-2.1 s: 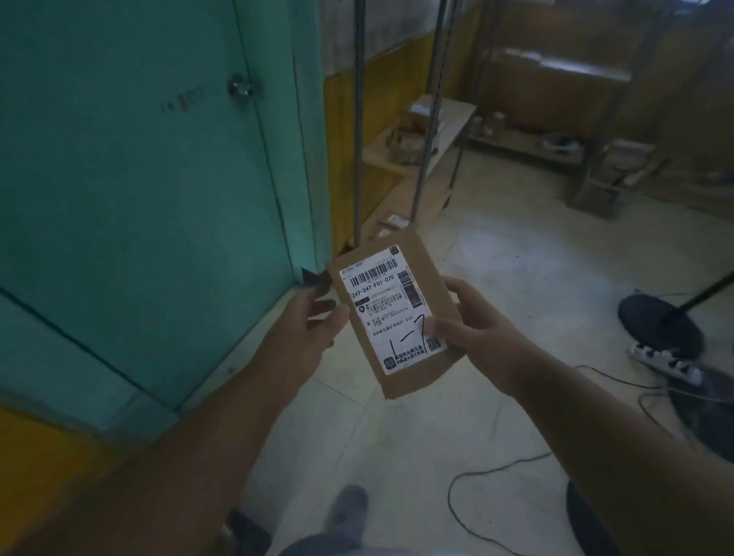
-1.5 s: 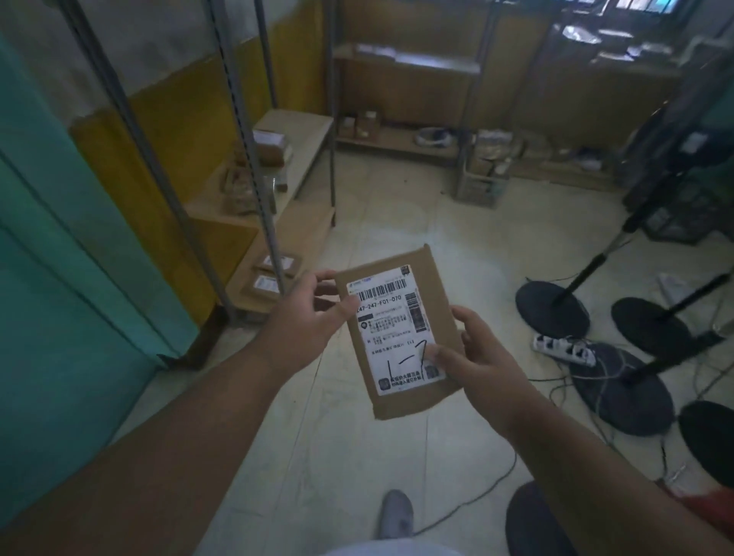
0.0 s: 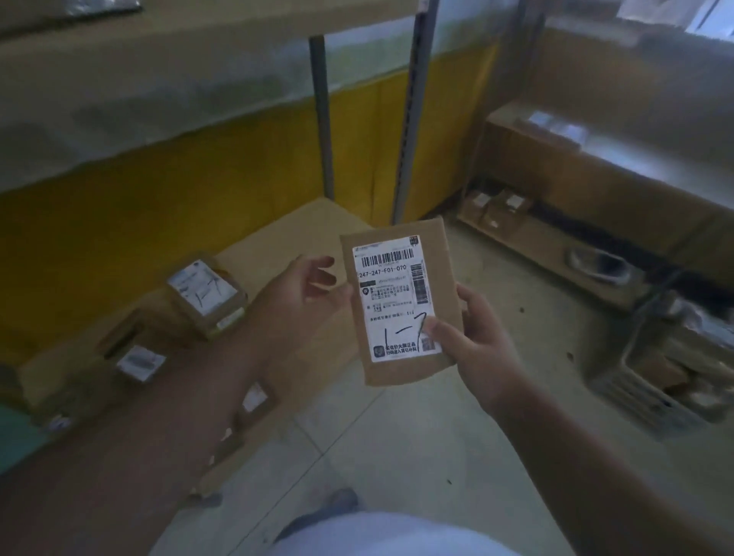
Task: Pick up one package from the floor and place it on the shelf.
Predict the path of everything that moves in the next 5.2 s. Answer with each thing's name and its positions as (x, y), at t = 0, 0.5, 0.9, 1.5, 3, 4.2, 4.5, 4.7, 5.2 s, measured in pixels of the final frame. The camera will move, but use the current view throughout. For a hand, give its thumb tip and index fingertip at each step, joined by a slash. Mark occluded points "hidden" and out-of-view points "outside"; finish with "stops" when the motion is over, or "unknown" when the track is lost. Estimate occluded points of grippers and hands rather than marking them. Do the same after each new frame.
brown box with barcode label marked 1-7: (401, 302) (344, 226) (282, 245) (264, 267) hidden hidden hidden hidden hidden
left hand: (348, 281)/(333, 258) (304, 242)/(285, 237) (289, 284)/(260, 288) (286, 310)/(260, 314) unknown
right hand: (423, 327)/(437, 288) (365, 234)/(359, 213) (297, 240)/(294, 233) (280, 258)/(289, 250) unknown

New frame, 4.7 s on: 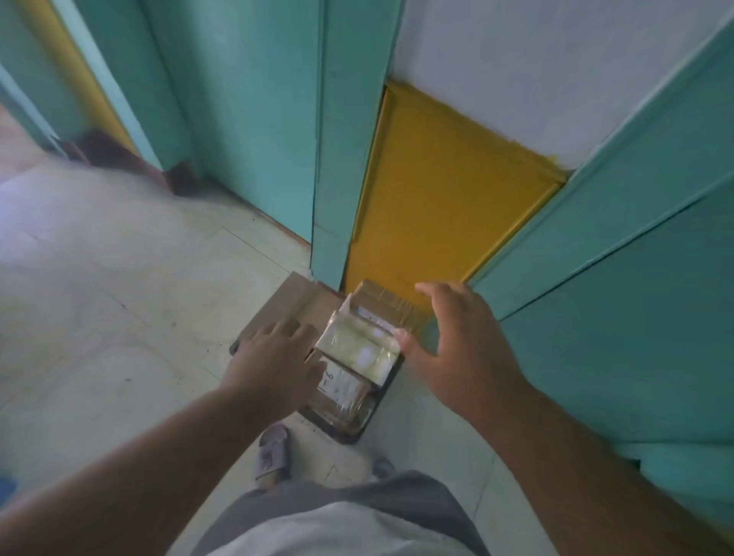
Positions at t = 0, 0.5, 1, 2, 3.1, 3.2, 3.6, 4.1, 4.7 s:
brown box with blue-and-white label marked 1-7: (382, 308) (382, 308) (372, 302) (451, 389) hidden hidden hidden hidden hidden
left hand: (325, 357)/(319, 327) (340, 352)/(332, 334) (344, 346)/(335, 335) (422, 304)/(418, 278) unknown
right hand: (398, 332)/(418, 289) (385, 319)/(399, 301) (379, 318)/(386, 298) (492, 409)/(519, 399) unknown

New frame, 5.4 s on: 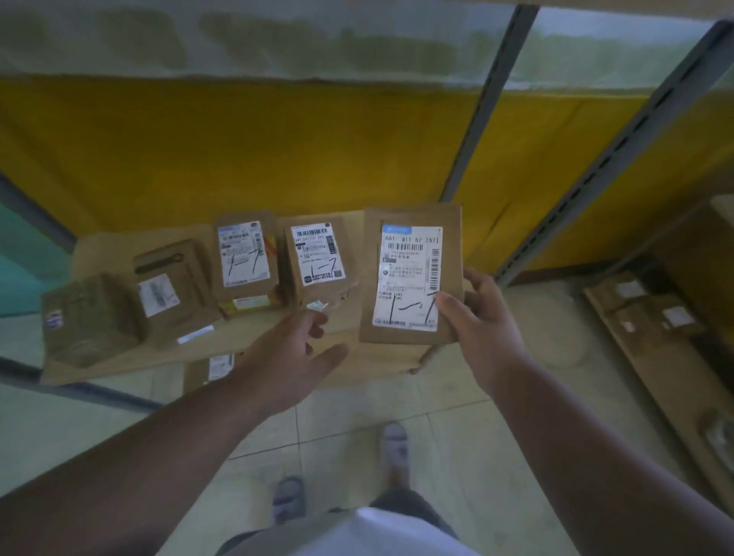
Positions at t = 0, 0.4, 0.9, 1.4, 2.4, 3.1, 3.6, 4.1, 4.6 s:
brown box with blue-and-white label marked 1-7: (412, 275) (390, 240) (379, 251) (386, 251) stops
left hand: (347, 343)/(328, 319) (359, 330)/(332, 316) (360, 354)/(328, 339) (251, 425)/(219, 403) unknown
right hand: (438, 295)/(452, 269) (415, 237)/(419, 224) (403, 247)/(408, 237) (298, 335)/(295, 298) unknown

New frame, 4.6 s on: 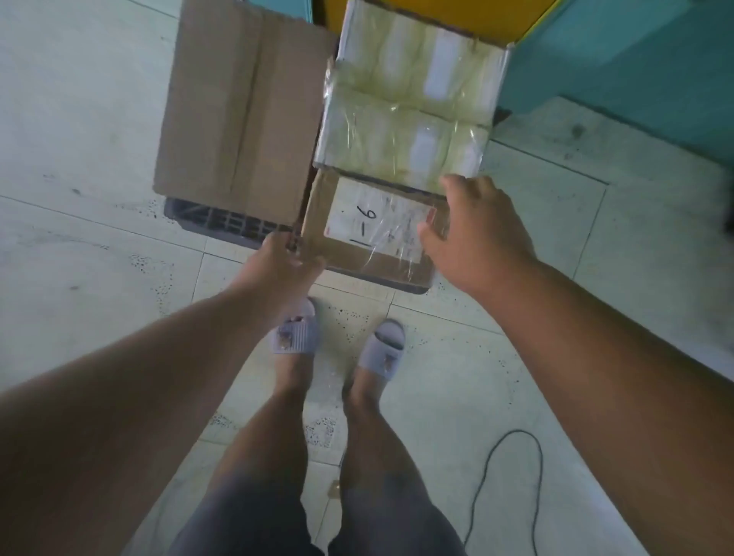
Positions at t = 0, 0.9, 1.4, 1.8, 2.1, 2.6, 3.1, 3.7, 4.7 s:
taped box with large white label marked 1-6: (370, 227) hidden hidden hidden hidden hidden outside outside hidden

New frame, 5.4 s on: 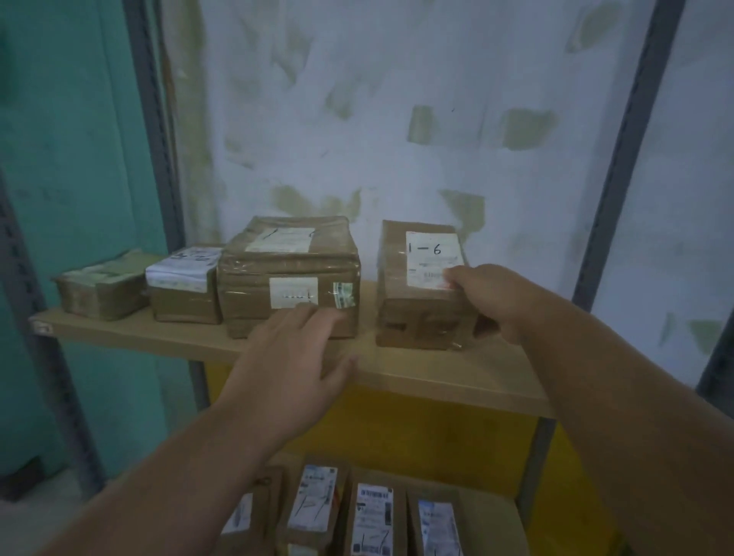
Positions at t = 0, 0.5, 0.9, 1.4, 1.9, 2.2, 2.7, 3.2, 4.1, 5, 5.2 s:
taped box with large white label marked 1-6: (424, 283) (417, 306) stops
left hand: (357, 344)/(347, 305) (361, 343)/(345, 307) (105, 407)/(107, 363) outside outside outside outside outside outside outside outside
right hand: (445, 272)/(445, 291) (415, 273)/(435, 241) (120, 323)/(165, 267) outside outside outside outside outside outside outside outside

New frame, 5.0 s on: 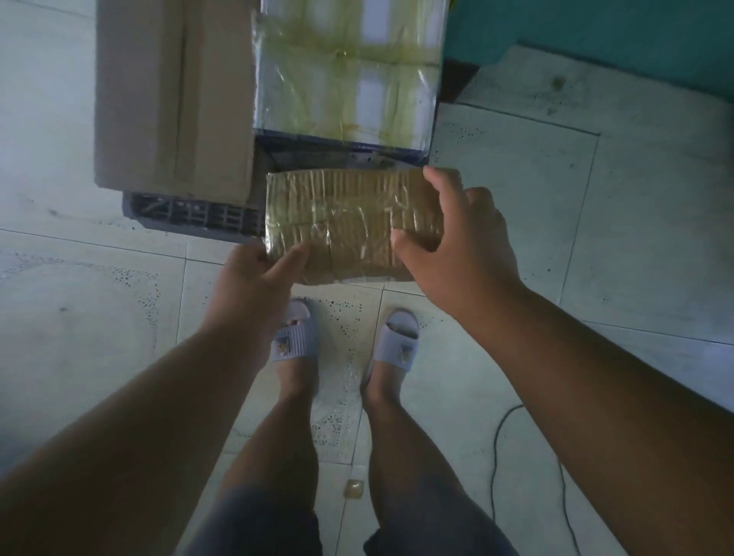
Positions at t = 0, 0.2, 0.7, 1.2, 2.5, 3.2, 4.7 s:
long tape-wrapped parcel marked 1-6: (356, 225) (420, 226) hidden hidden hidden hidden hidden
left hand: (312, 240)/(299, 259) (277, 233)/(242, 232) unknown
right hand: (396, 228)/(429, 165) (532, 252)/(609, 116) unknown

